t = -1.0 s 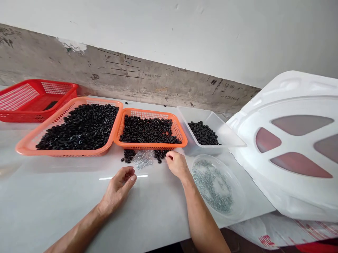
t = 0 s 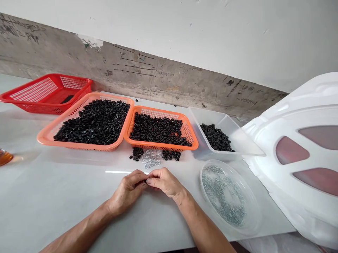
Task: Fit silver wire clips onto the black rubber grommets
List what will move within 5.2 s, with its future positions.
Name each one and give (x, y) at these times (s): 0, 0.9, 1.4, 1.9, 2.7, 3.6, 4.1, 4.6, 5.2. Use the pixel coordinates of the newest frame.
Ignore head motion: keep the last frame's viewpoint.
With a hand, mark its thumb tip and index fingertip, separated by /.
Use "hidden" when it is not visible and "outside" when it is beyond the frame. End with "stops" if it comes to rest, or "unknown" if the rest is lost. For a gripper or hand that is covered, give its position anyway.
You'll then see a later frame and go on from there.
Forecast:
left hand: (147, 183)/(153, 180) (144, 178)/(144, 173) (145, 180)/(146, 176) (146, 182)/(148, 178) (144, 187)/(148, 180) (145, 189)/(148, 184) (145, 180)/(146, 175) (145, 180)/(145, 177) (143, 183)/(146, 180)
right hand: (147, 181)/(146, 185) (158, 170)/(158, 173) (149, 178)/(150, 183) (146, 180)/(151, 183) (147, 166)/(144, 167) (144, 164)/(141, 165) (152, 176)/(148, 176) (151, 179)/(150, 179) (151, 182)/(146, 185)

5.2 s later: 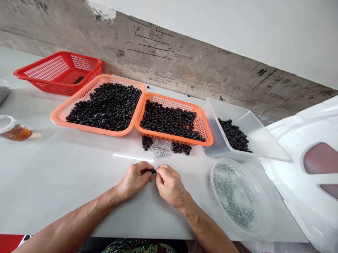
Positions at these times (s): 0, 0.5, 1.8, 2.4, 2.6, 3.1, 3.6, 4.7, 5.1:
black rubber grommet: (153, 171) (153, 176) (153, 170) (154, 171) (154, 172) (154, 179) (157, 180) (160, 172) (162, 169)
left hand: (152, 174)/(155, 171) (150, 179)/(156, 178) (154, 171)/(155, 169) (152, 173)/(155, 174) (152, 175)/(155, 176) (151, 179)/(155, 182) (155, 181)/(161, 186) (159, 174)/(164, 166) (151, 163)/(156, 160)
right hand: (161, 174)/(155, 177) (158, 176)/(157, 180) (159, 170)/(157, 169) (161, 174)/(157, 176) (162, 175)/(158, 178) (160, 180)/(160, 183) (160, 182)/(157, 178) (152, 181)/(148, 180) (166, 168)/(157, 166)

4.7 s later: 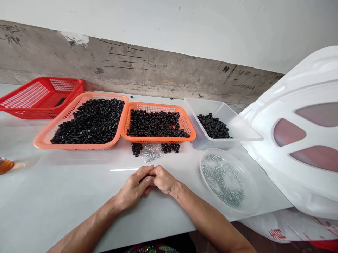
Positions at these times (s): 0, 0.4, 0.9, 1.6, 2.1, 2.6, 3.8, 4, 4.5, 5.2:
black rubber grommet: (150, 172) (151, 169) (167, 152) hidden hidden hidden hidden hidden hidden hidden
black rubber grommet: hidden hidden hidden hidden (177, 151) (150, 171) (142, 171) stops
left hand: (150, 175)/(154, 166) (140, 166)/(146, 163) (142, 169)/(145, 165) (144, 170)/(147, 167) (146, 172)/(148, 168) (148, 177)/(151, 169) (144, 173)/(144, 171) stops
right hand: (144, 182)/(140, 182) (155, 167)/(147, 168) (176, 149)/(169, 148) (182, 151)/(180, 149) (176, 152)/(176, 151) (153, 170)/(153, 168) (161, 158)/(156, 160) (161, 159)/(156, 156) (162, 159)/(157, 157) (162, 160)/(159, 159)

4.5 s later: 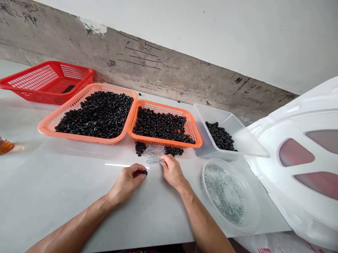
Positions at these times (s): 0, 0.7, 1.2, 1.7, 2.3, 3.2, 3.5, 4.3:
silver wire clip: hidden hidden (161, 163) (158, 161) (152, 167) hidden hidden hidden
right hand: (165, 162)/(160, 160) (165, 163)/(162, 162) (165, 165)/(161, 165) (162, 164)/(157, 161) (157, 167)/(152, 166) (166, 165)/(161, 164) (169, 168)/(160, 167) (159, 170)/(151, 168)

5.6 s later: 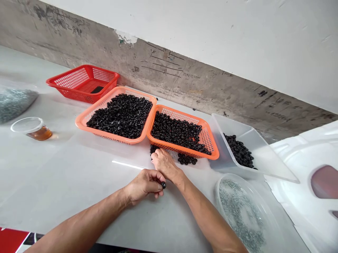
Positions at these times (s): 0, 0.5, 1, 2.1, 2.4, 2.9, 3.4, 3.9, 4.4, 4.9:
black rubber grommet: (163, 185) (162, 184) (164, 187) (162, 178) (161, 178) (161, 176) (162, 180) (162, 181) (159, 183) (164, 184)
left hand: (165, 189)/(165, 184) (164, 188)/(164, 182) (165, 191)/(166, 187) (163, 181)/(162, 176) (163, 180)/(161, 177) (161, 180)/(163, 177) (159, 183)/(164, 183) (159, 183)/(165, 185) (157, 183)/(163, 186) (163, 185)/(169, 187)
right hand: (153, 159)/(154, 160) (169, 177)/(167, 180) (170, 181)/(164, 179) (169, 176)/(166, 176) (168, 177)/(165, 176) (168, 179)/(163, 179) (168, 181)/(165, 184) (166, 181)/(163, 183) (163, 182)/(159, 185) (167, 186)/(163, 182)

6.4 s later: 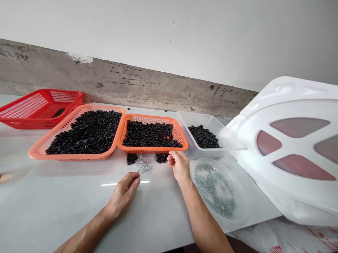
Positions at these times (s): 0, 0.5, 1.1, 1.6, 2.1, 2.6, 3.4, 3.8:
handful of black rubber grommets: hidden hidden hidden (92, 134) (89, 132) (126, 162) (127, 170) (131, 165)
left hand: (138, 180)/(140, 177) (131, 174)/(134, 173) (101, 141)/(97, 128) (100, 135)/(98, 132) (94, 124)/(89, 132) (126, 158)/(124, 166) (133, 185)/(127, 157) (136, 177)/(128, 155)

